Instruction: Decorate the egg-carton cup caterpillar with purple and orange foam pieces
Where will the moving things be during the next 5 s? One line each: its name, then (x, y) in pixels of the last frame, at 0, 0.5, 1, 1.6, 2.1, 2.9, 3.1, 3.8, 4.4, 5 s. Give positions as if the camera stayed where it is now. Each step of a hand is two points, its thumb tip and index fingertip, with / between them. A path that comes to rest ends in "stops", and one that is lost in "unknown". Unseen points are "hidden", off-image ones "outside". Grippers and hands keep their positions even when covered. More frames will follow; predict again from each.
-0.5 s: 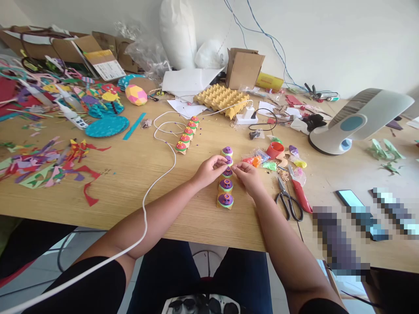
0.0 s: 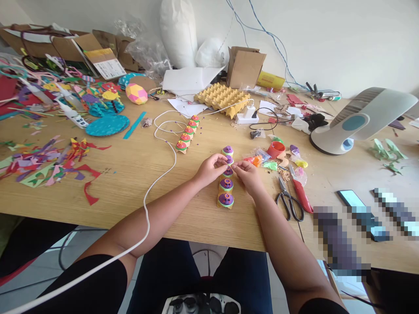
right hand: (231, 164)/(233, 167) (231, 165)/(233, 167) (232, 166)/(231, 165) (237, 165)/(233, 162) (239, 168)/(234, 165) (237, 170)/(229, 166) (237, 170)/(228, 167) (233, 168)/(227, 167) (230, 167)/(229, 167) (229, 166)/(231, 168)

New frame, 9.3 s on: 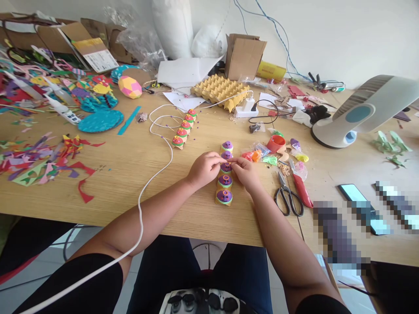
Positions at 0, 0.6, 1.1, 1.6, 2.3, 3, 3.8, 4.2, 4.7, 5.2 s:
small orange foam clay piece: (228, 161) (229, 162) (229, 163) (229, 162) (229, 163) (242, 161) (231, 163) (230, 164) (232, 161) (232, 160)
left hand: (217, 163)/(228, 162) (216, 163)/(227, 162) (215, 164)/(226, 164) (216, 164)/(227, 161) (216, 164)/(226, 163) (215, 161)/(226, 158) (229, 165)/(229, 163) (228, 164)/(229, 163) (224, 161)/(228, 155) (224, 161)/(229, 156)
right hand: (232, 165)/(226, 162) (232, 164)/(227, 162) (232, 164)/(227, 162) (232, 164)/(227, 162) (232, 164)/(227, 162) (242, 163)/(243, 155) (230, 162)/(230, 154) (230, 165)/(227, 169) (234, 159)/(231, 165) (234, 160)/(234, 165)

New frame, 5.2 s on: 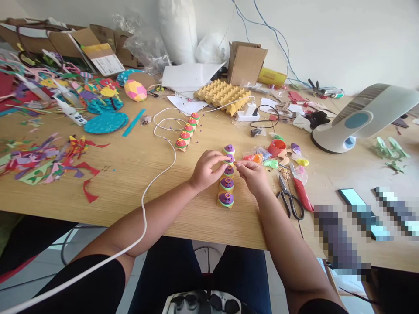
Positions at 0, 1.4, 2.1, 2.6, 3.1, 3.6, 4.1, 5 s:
left hand: (227, 164)/(231, 159) (231, 168)/(232, 166) (231, 170)/(233, 163) (232, 172)/(233, 162) (232, 173)/(233, 162) (232, 170)/(233, 168) stops
right hand: (236, 163)/(236, 168) (232, 167)/(231, 173) (233, 166)/(234, 172) (236, 162)/(233, 170) (235, 164)/(234, 170) (233, 166)/(233, 176) stops

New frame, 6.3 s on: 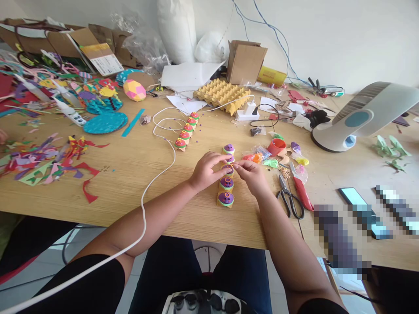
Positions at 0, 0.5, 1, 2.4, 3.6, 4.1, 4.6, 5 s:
left hand: (231, 169)/(233, 156) (231, 168)/(232, 165) (230, 167)/(232, 166) (227, 164)/(225, 167) (229, 166)/(227, 166) (231, 170)/(231, 164) stops

